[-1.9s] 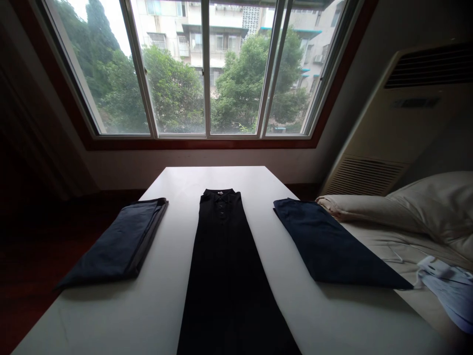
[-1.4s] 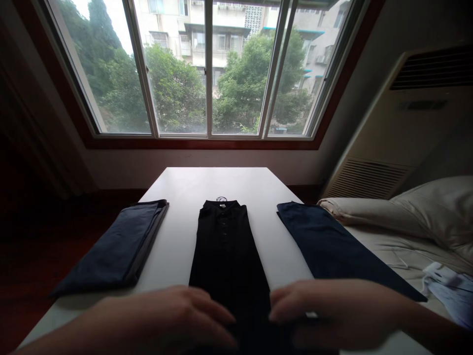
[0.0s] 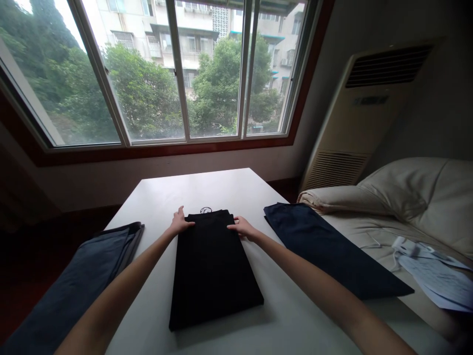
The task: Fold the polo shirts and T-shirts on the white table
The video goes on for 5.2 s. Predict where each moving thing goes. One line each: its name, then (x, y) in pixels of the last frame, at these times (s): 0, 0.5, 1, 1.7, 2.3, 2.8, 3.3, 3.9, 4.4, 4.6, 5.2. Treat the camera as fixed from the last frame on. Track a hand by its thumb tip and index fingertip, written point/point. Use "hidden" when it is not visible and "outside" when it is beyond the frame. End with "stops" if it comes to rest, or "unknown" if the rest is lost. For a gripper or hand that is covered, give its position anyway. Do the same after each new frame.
black polo shirt: (211, 268) (209, 271) (216, 267) (313, 234) (330, 257) (316, 241) stops
slate-blue polo shirt with white trim: (78, 281) (78, 281) (78, 281) (78, 281) (78, 281) (78, 281) (78, 281) (75, 301) (68, 304) (69, 294) (194, 301)
left hand: (195, 222)/(184, 207) (225, 221)/(224, 209) (235, 215)/(230, 211) (286, 174)/(279, 170) (325, 218)/(323, 211) (308, 224)/(304, 214) (258, 236)/(253, 222) (118, 255)/(114, 253) (92, 248)/(87, 257) (75, 242)/(71, 250) (212, 263)/(213, 261)
right hand: (227, 228)/(231, 221) (254, 301)/(256, 272) (273, 286)/(270, 266) (421, 268)/(415, 246) (382, 277)/(385, 260) (322, 300)/(320, 273) (317, 309)/(310, 290) (248, 307)/(239, 301) unknown

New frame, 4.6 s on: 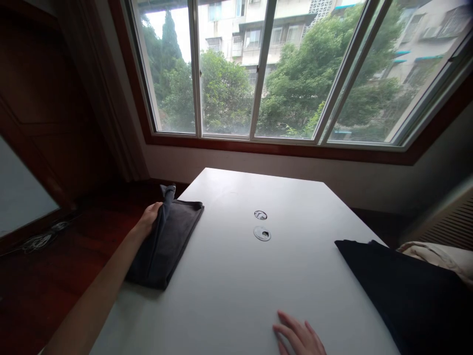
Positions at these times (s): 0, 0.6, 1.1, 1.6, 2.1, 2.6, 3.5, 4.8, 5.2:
slate-blue polo shirt with white trim: (154, 237) (241, 300) (241, 288) (262, 242) (269, 234) (266, 286) (260, 259) stops
left hand: (167, 203)/(164, 208) (271, 275)/(269, 273) (244, 238)/(244, 222) (246, 209)/(244, 201) (247, 197)/(244, 196) outside (257, 215)/(250, 206) (221, 200)/(222, 195) (248, 215)/(245, 207)

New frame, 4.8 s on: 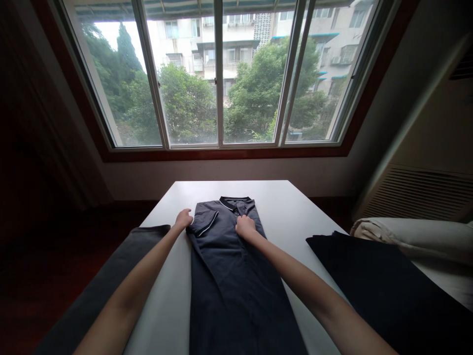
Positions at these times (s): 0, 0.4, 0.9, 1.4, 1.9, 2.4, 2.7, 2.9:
left hand: (190, 218)/(192, 211) (221, 230)/(217, 220) (220, 230)/(217, 220) (220, 230)/(214, 222) (219, 229)/(213, 222) (188, 217)/(187, 207) (176, 224)/(178, 213) (199, 236)/(204, 224)
right hand: (238, 224)/(239, 221) (251, 218)/(249, 215) (285, 223)/(283, 215) (263, 222)/(267, 220) (306, 229)/(305, 224) (292, 230)/(290, 224) (290, 228)/(288, 221) (286, 231)/(280, 220)

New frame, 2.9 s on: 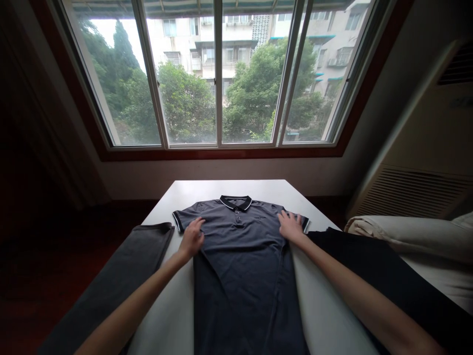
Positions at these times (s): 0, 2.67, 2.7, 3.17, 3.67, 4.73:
left hand: (200, 234)/(205, 222) (180, 217)/(169, 219) (180, 217)/(170, 219) (206, 212)/(203, 206) (209, 231)/(208, 222) (211, 241)/(209, 232)

